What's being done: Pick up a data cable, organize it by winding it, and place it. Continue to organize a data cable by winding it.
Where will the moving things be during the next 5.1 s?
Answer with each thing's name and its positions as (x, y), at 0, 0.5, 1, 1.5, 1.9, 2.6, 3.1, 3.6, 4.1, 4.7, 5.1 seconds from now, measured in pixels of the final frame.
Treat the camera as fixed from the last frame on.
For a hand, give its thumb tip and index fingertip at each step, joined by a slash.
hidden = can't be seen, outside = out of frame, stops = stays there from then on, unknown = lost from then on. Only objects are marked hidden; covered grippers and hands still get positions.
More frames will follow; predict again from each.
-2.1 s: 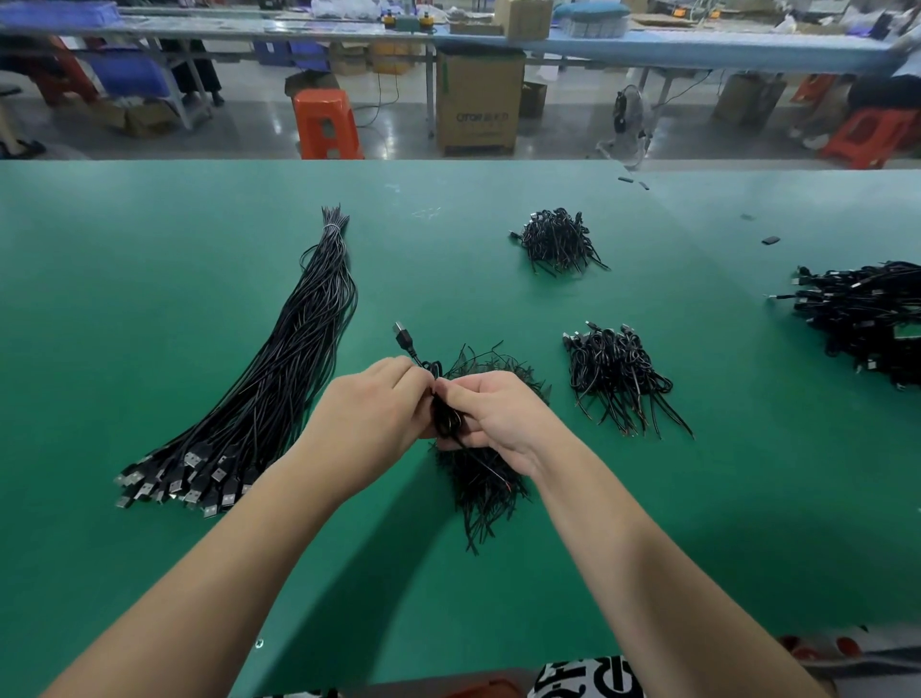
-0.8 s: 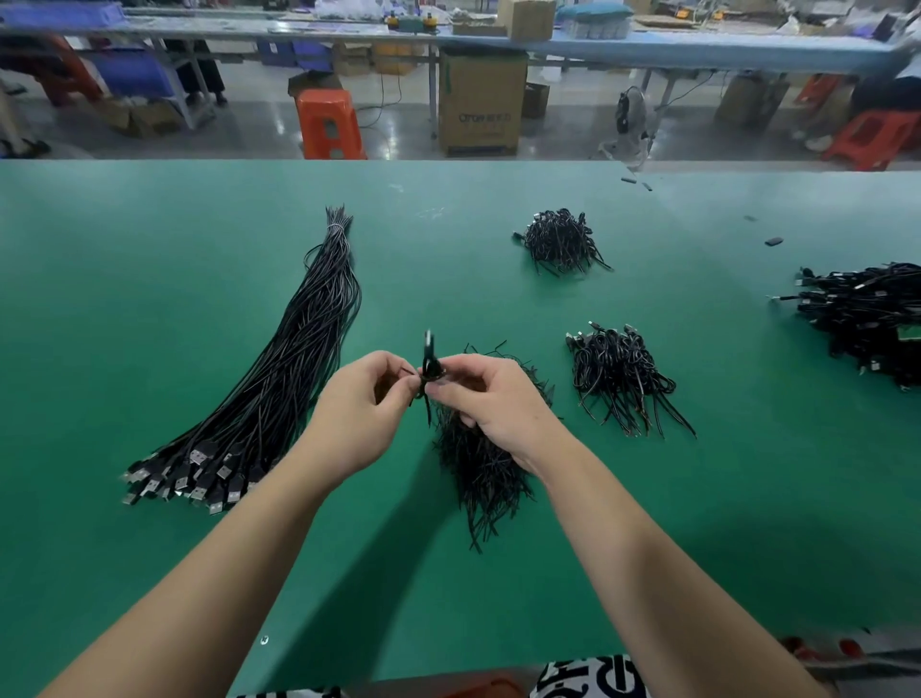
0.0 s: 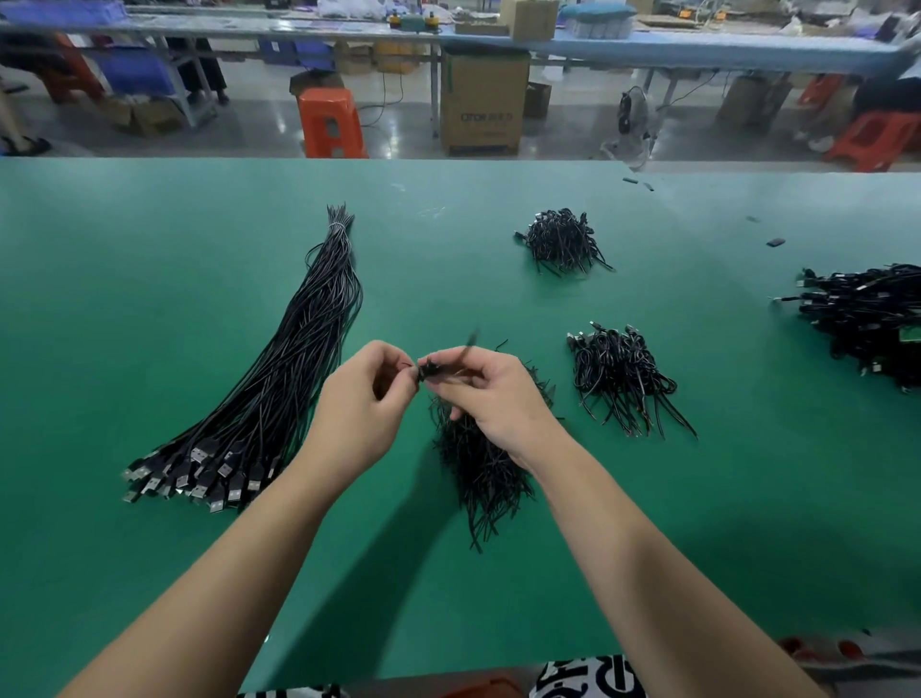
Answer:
black USB data cable: (430, 371) (460, 413) (442, 379) (443, 395) (446, 394) (580, 347) (638, 354) hidden hidden hidden hidden
left hand: (411, 369)/(411, 378) (429, 399)/(435, 397) (425, 374)/(426, 380) (417, 390)/(424, 385) (440, 383)/(418, 370) (367, 440)/(354, 423) (357, 447)/(353, 429) (359, 445)/(355, 429) (353, 445)/(351, 430) (325, 446)/(308, 422) (287, 426)/(284, 420)
right hand: (426, 384)/(422, 365) (435, 376)/(433, 372) (441, 377)/(435, 391) (434, 380)/(439, 414) (443, 396)/(427, 409) (567, 329)/(576, 337) (627, 335)/(644, 334) (617, 299)/(640, 325) (393, 399)/(402, 381) (385, 445)/(380, 438) (384, 445)/(378, 440)

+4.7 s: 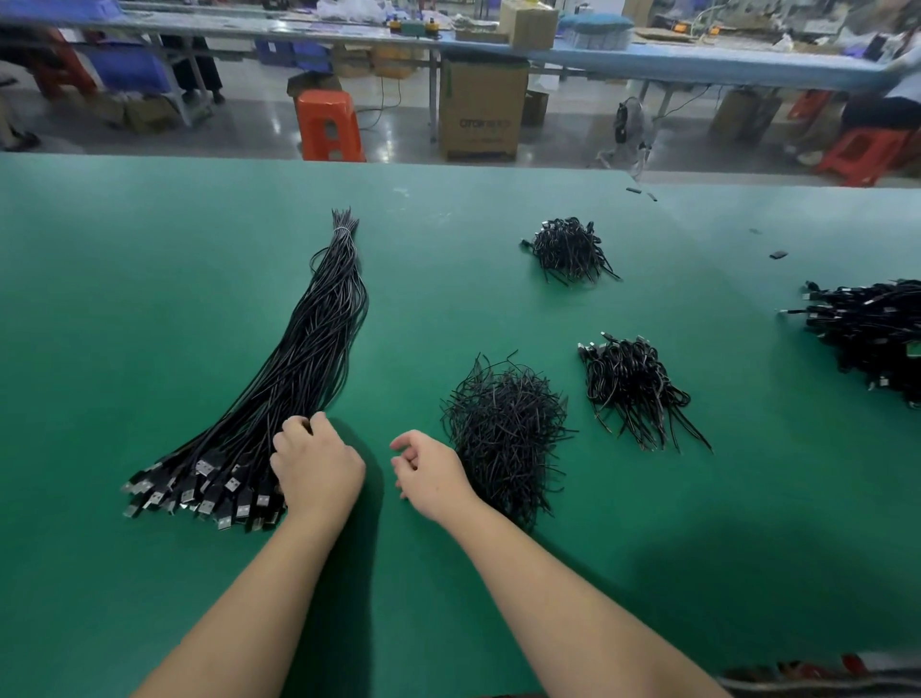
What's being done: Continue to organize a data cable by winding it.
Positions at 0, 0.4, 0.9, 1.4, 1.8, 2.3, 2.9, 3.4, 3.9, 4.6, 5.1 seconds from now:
black USB data cable: hidden hidden (356, 390) (372, 409) (373, 450) (382, 447) (372, 440) (365, 444) (381, 418) (337, 409) (377, 432)
left hand: (334, 457)/(316, 432) (295, 436)/(293, 431) (356, 412)/(357, 416) (382, 408)/(384, 424) (376, 406)/(392, 416) (373, 412)/(405, 419) (363, 393)/(409, 396) (324, 368)/(336, 397) (374, 410)/(403, 416) (294, 339)/(340, 337) (376, 444)/(374, 468)
right hand: (397, 458)/(392, 450) (396, 457)/(389, 452) (397, 457)/(390, 438) (372, 470)/(381, 485) (382, 456)/(401, 489) (378, 454)/(380, 496) (379, 434)/(378, 463) (387, 432)/(396, 456) (393, 412)/(396, 438) (372, 441)/(374, 472) (391, 414)/(392, 442)

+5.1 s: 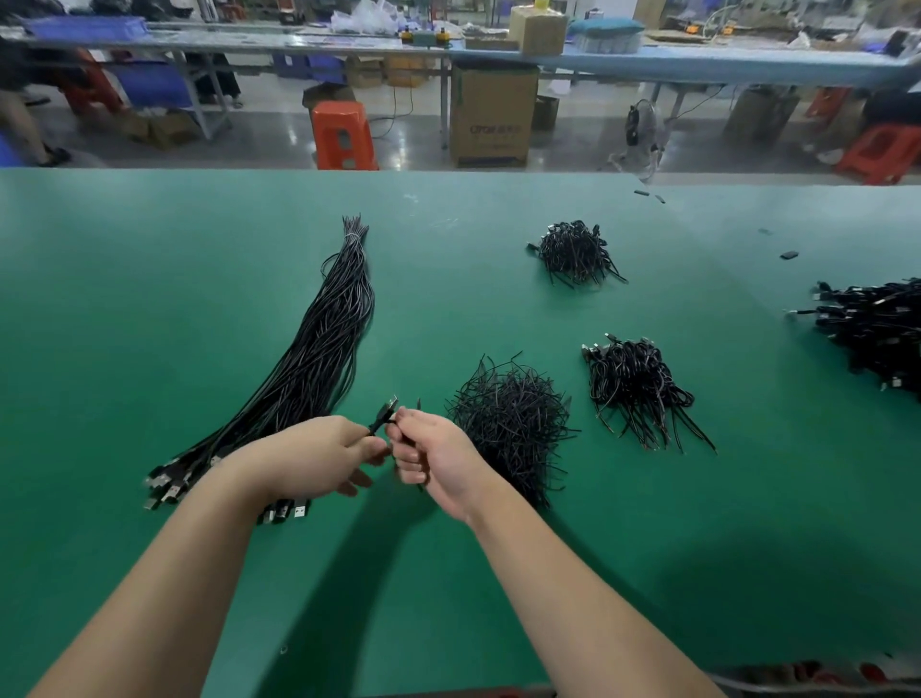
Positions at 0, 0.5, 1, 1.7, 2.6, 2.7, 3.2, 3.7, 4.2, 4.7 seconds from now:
black USB data cable: (380, 429) (345, 390) (389, 409) (361, 377) (395, 428) (401, 427) (422, 420) (412, 431) (444, 392) (509, 368)
left hand: (380, 441)/(377, 465) (325, 339)/(367, 341) (390, 414)/(388, 456) (352, 343)/(390, 345) (409, 385)/(430, 416) (414, 389)/(433, 425) (419, 394)/(396, 424) (416, 415)/(411, 426) (425, 355)/(432, 394) (464, 434)/(457, 438)
right hand: (394, 411)/(394, 439) (379, 427)/(377, 459) (405, 387)/(406, 416) (400, 420)/(404, 452) (388, 456)/(410, 434) (387, 456)/(417, 444) (421, 430)/(422, 434) (398, 443)/(400, 444) (450, 403)/(449, 428) (515, 372)/(508, 401)

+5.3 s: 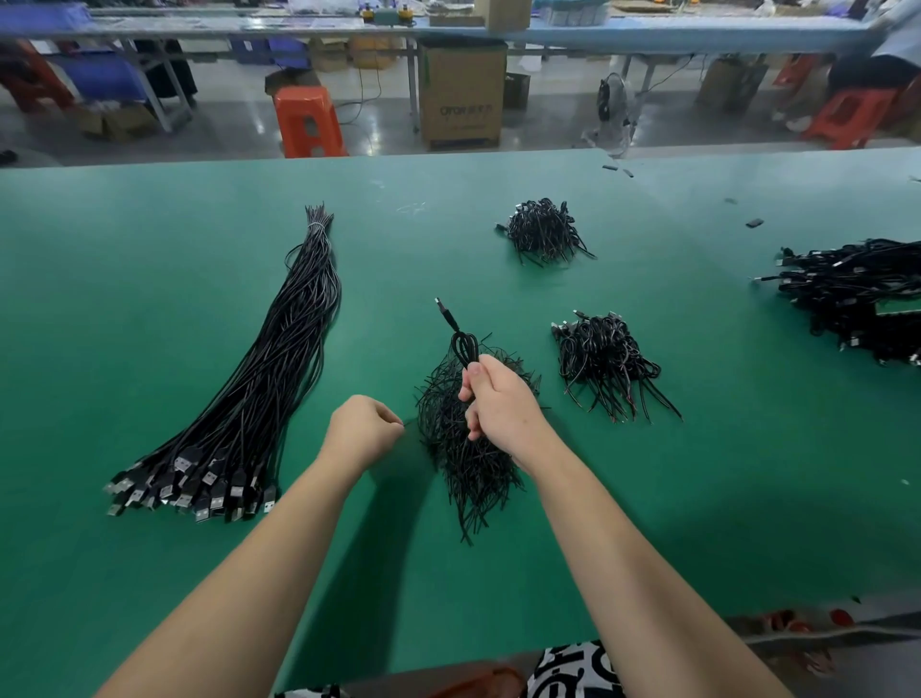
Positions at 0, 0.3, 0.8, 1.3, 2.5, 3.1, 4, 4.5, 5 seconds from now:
black USB data cable: (468, 355) (438, 367) (434, 373) (446, 409) (385, 410) (392, 418) (409, 390) (413, 401) (408, 384)
black twist tie: (409, 420) (416, 372) (429, 389) hidden (399, 393) (393, 411) (399, 396) (409, 398) (398, 387)
left hand: (391, 427)/(403, 431) (405, 376)/(411, 381) (425, 388)/(431, 395) (408, 387)/(433, 387) (390, 347)/(400, 397) (388, 404)/(386, 415) (395, 388)/(395, 402) (394, 391)/(387, 400) (386, 382)/(384, 388)
right hand: (473, 363)/(465, 389) (443, 373)/(441, 403) (443, 379)/(448, 406) (431, 387)/(431, 409) (402, 404)/(425, 427) (393, 420)/(423, 432) (403, 396)/(397, 393) (412, 390)/(401, 402) (403, 398)/(399, 383)

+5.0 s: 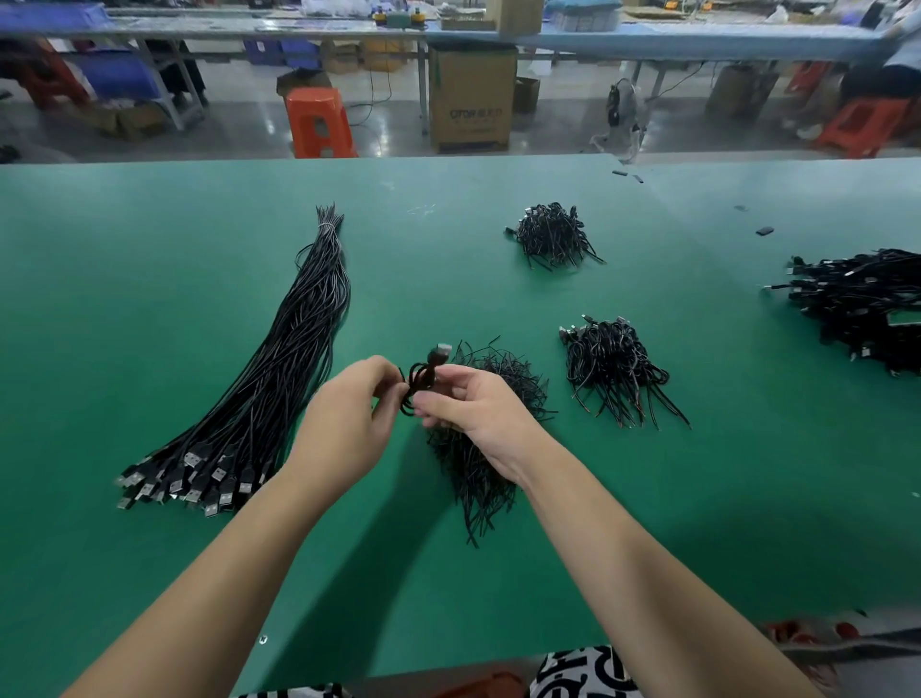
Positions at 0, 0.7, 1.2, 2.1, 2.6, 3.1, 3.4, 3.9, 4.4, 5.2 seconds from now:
black USB data cable: (419, 386) (436, 409) (412, 384) (418, 391) (422, 401) (433, 405) (482, 373) (568, 355) (563, 364) (563, 357)
black twist tie: (409, 389) (407, 387) (406, 385) (414, 388) (422, 397) (430, 405) hidden hidden hidden hidden
left hand: (397, 384)/(395, 389) (404, 399)/(407, 409) (395, 388)/(396, 395) (398, 387)/(399, 395) (404, 391)/(407, 395) (421, 401)/(397, 378) (349, 415)/(335, 400) (331, 441)/(327, 427) stops
right hand: (414, 400)/(409, 384) (425, 388)/(421, 391) (412, 390)/(407, 383) (417, 385)/(410, 397) (422, 396)/(406, 415) (428, 402)/(424, 419) (483, 362)/(499, 395) (564, 344)/(578, 349) (564, 361)/(574, 361) (384, 380)/(383, 386)

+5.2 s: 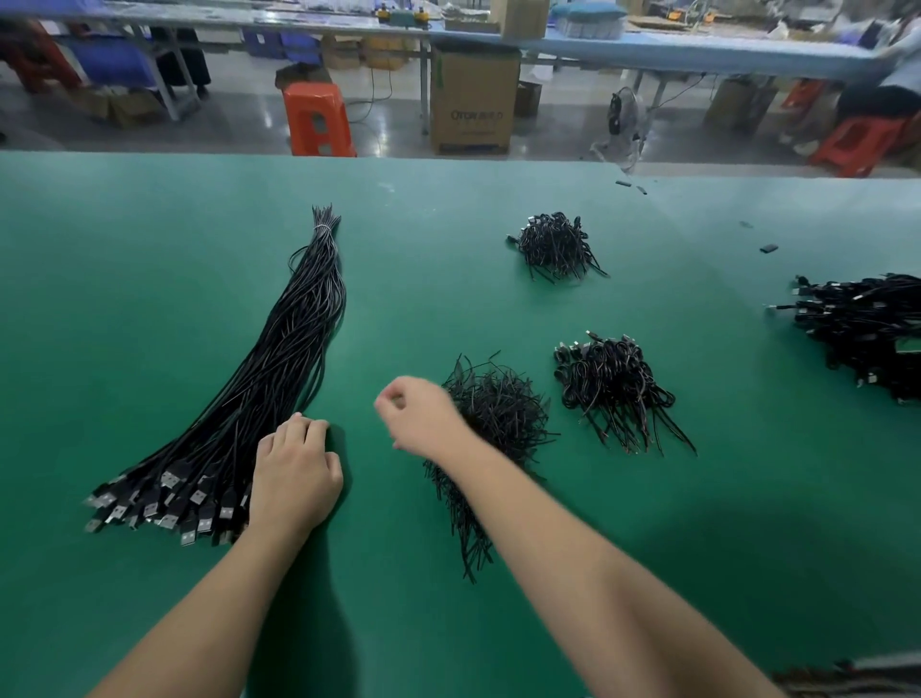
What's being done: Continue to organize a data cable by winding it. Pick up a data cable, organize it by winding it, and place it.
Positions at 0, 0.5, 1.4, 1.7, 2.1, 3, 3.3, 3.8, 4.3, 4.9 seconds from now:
black USB data cable: hidden hidden (331, 392) (347, 406) (346, 395) (353, 409) (339, 414) (364, 424) (378, 458) (369, 600)
left hand: (323, 465)/(318, 447) (321, 468)/(313, 438) (325, 421)/(323, 420) (323, 447)/(324, 435) (328, 426)/(311, 437) (353, 429)/(372, 414) (344, 446)/(350, 439) (354, 438)/(346, 462) (380, 472)/(363, 493) (429, 395)/(440, 401)
right hand: (379, 399)/(378, 405) (360, 473)/(365, 458) (357, 475)/(356, 460) (350, 481)/(344, 475) (350, 481)/(346, 474) (366, 459)/(370, 437) (369, 459)/(368, 465) (462, 310)/(449, 326) (463, 292)/(464, 299) (433, 328)/(421, 336)

